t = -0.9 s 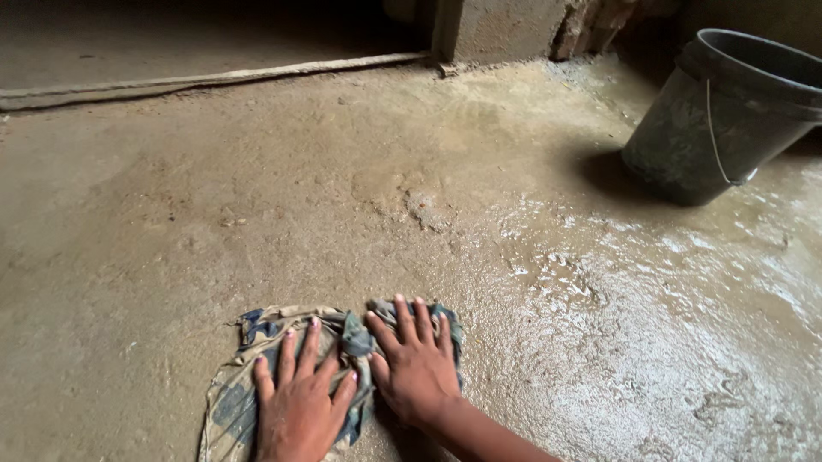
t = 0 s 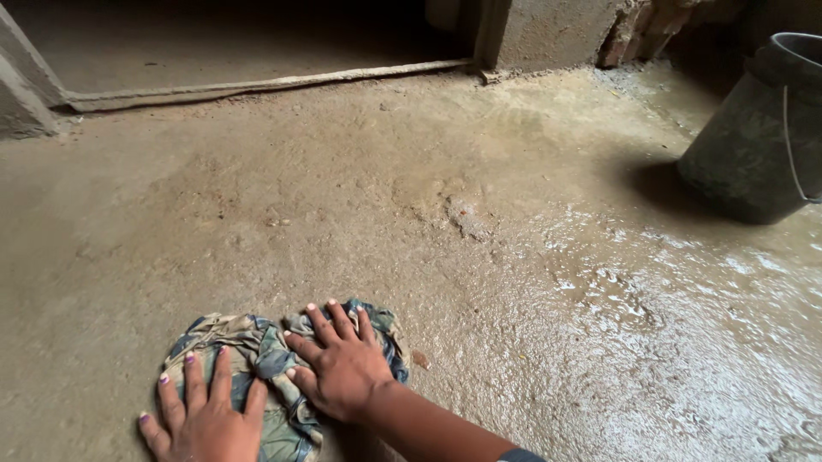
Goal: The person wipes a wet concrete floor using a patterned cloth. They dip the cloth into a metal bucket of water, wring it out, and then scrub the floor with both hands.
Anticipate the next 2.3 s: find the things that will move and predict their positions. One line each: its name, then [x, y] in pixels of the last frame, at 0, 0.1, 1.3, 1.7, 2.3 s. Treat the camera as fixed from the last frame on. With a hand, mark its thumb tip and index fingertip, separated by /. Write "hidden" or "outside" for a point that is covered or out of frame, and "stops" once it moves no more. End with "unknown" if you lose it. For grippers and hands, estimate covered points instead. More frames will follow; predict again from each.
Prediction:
camouflage patterned cloth: [272, 366] [271, 369] [318, 335] [273, 349] [345, 330]
left hand: [261, 383]/[219, 350] [260, 382]/[220, 353] [310, 351]/[290, 310] [263, 369]/[234, 332] [336, 343]/[310, 310]
right hand: [291, 374]/[288, 334] [293, 372]/[287, 335] [333, 330]/[333, 294] [296, 354]/[289, 316] [368, 311]/[370, 276]

